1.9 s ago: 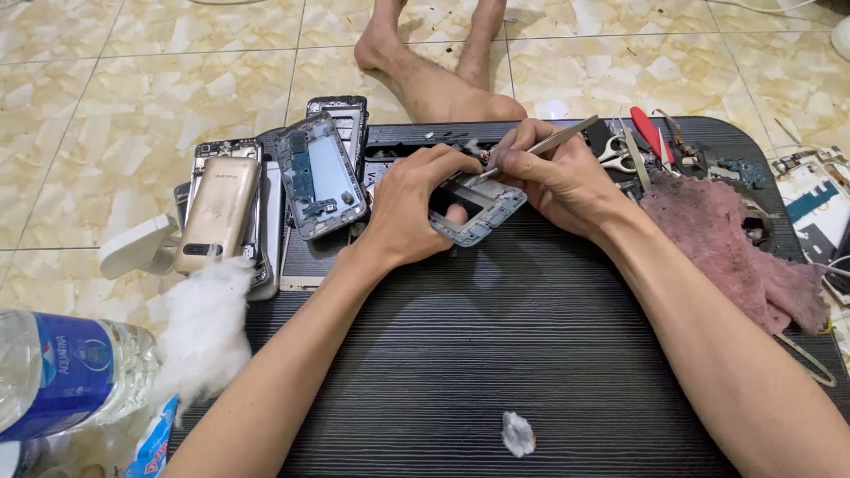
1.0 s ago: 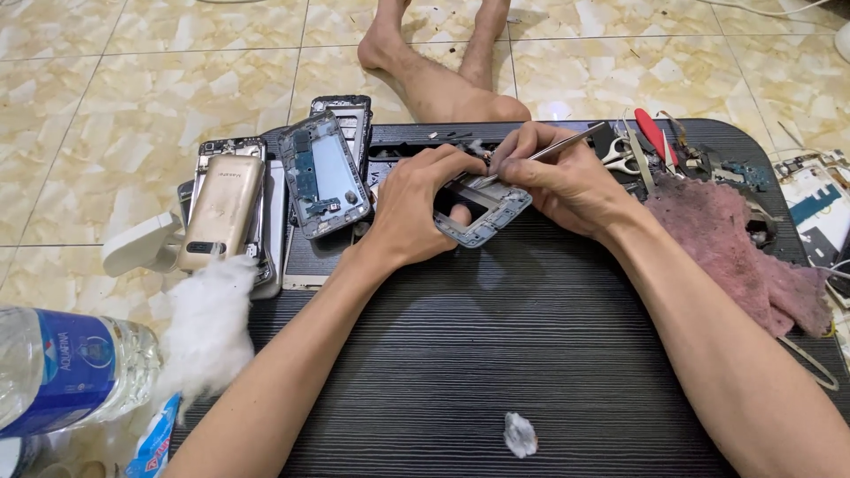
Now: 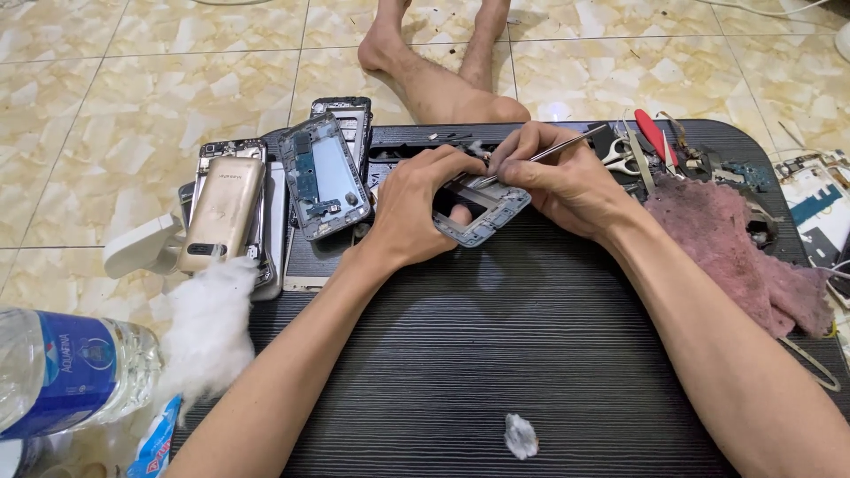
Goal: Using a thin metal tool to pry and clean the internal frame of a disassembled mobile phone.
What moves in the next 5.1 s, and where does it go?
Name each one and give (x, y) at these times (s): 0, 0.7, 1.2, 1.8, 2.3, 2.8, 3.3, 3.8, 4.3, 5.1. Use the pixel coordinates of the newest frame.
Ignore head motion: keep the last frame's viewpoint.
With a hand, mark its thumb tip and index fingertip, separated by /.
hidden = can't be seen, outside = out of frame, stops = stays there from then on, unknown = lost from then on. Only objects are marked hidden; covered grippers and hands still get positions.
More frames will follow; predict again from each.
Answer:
right hand: (501, 174)/(519, 168) (510, 175)/(528, 168) (507, 176)/(526, 169) (506, 172)/(526, 167) (509, 165)/(529, 163) (506, 168)/(527, 165) (504, 166)/(525, 165) (508, 158)/(527, 158) (509, 157)/(527, 154) (505, 168)/(527, 164)

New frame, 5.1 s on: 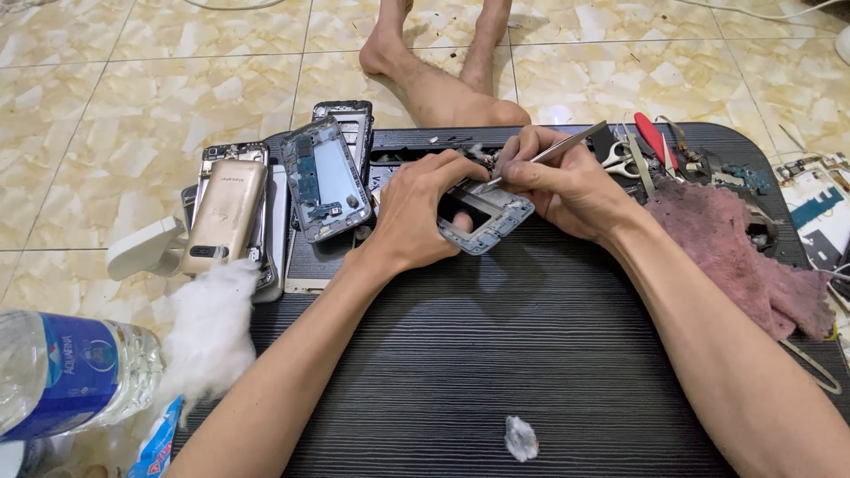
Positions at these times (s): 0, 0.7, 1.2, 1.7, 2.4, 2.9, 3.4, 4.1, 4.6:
blue-grey phone internal frame: (479, 215) (480, 215) (477, 210) (477, 213) (474, 207) (478, 202) (469, 193) stops
thin metal pry tool: (550, 153) (547, 156) (552, 151) (545, 159) (557, 157) (590, 174) (575, 181) (545, 177) (540, 179)
left hand: (460, 223)/(486, 182) (461, 223)/(488, 181) (458, 224)/(488, 179) (455, 224)/(487, 180) (456, 219)/(485, 175) (464, 211)/(482, 169) (472, 220)/(473, 156) (481, 224)/(468, 164) (483, 225)/(469, 168)
right hand: (507, 169)/(529, 165) (503, 176)/(527, 169) (517, 158)/(534, 157) (501, 175)/(523, 170) (506, 161)/(529, 163) (532, 154)/(551, 167) (516, 162)/(540, 157) (499, 170)/(524, 174) (492, 171)/(516, 175)

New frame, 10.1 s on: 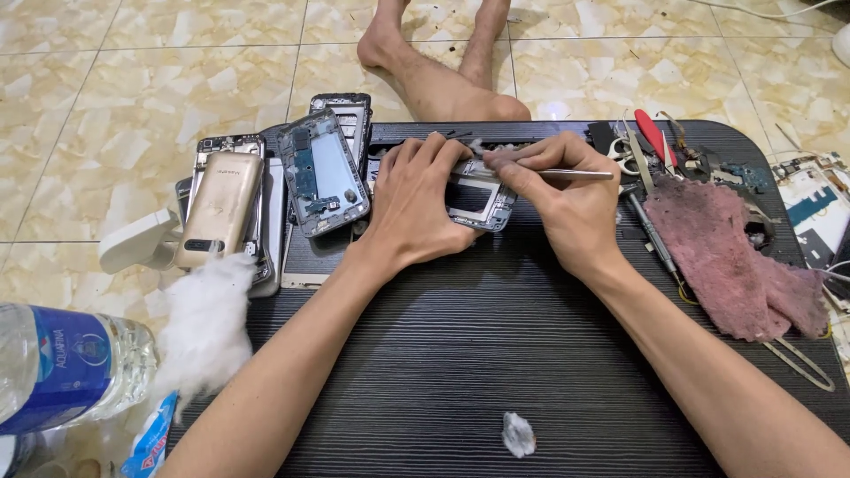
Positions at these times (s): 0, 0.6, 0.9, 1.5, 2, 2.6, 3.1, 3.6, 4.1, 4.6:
right hand: (489, 168)/(517, 173) (488, 170)/(515, 175) (497, 160)/(523, 168) (504, 156)/(529, 164) (500, 161)/(527, 166) (505, 158)/(531, 167) (498, 164)/(524, 172) stops

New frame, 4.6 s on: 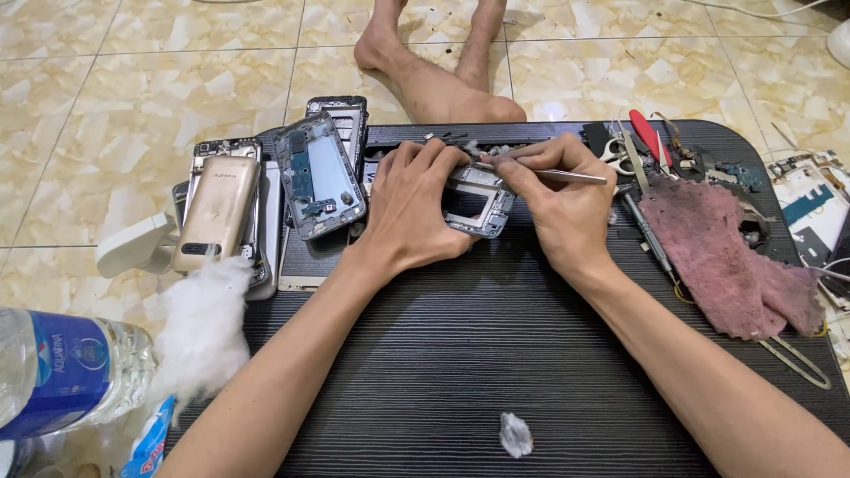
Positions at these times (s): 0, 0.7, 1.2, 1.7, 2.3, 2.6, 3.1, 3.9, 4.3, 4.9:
blue-grey phone internal frame: (466, 202) (467, 202) (468, 203) (470, 202) (465, 186) (461, 183) (466, 184) (472, 193) (465, 181) (466, 190)
thin metal pry tool: (543, 173) (548, 171) (549, 168) (552, 168) (561, 160) (556, 160) (553, 150) (573, 127) (565, 183) hidden
left hand: (477, 225)/(469, 166) (476, 227)/(470, 167) (477, 228)/(471, 166) (477, 226)/(471, 166) (472, 217)/(468, 154) (471, 212)/(469, 150) (477, 212)/(474, 152) (481, 217)/(474, 158) (504, 219)/(455, 142) (511, 233)/(454, 148)
right hand: (492, 163)/(521, 172) (499, 161)/(523, 170) (496, 164)/(525, 172) (500, 160)/(528, 170) (530, 141)/(551, 154) (525, 144)/(541, 147) (524, 150)/(540, 132) (547, 125)/(562, 119) (550, 196)/(575, 192) (526, 189)/(521, 176)

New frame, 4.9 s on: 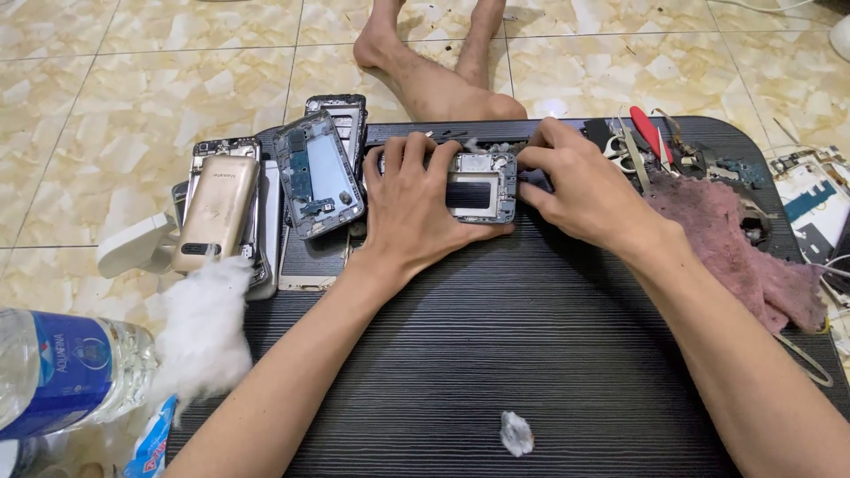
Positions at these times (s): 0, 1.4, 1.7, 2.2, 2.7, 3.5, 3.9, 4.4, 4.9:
small dark grey cleaning wad: (534, 179) (477, 157) (473, 157) (475, 157) (482, 157) (479, 157) stops
left hand: (511, 230)/(453, 144) (515, 214)/(459, 171) (515, 216)/(459, 171) (514, 218)/(457, 175) stops
right hand: (526, 186)/(521, 173) (488, 159)/(476, 152) (486, 156)/(472, 150) (488, 160)/(475, 157) (490, 160)/(490, 168) (487, 161)/(487, 169) (486, 160)/(485, 167) (478, 162)/(479, 166) (477, 165)/(482, 172)

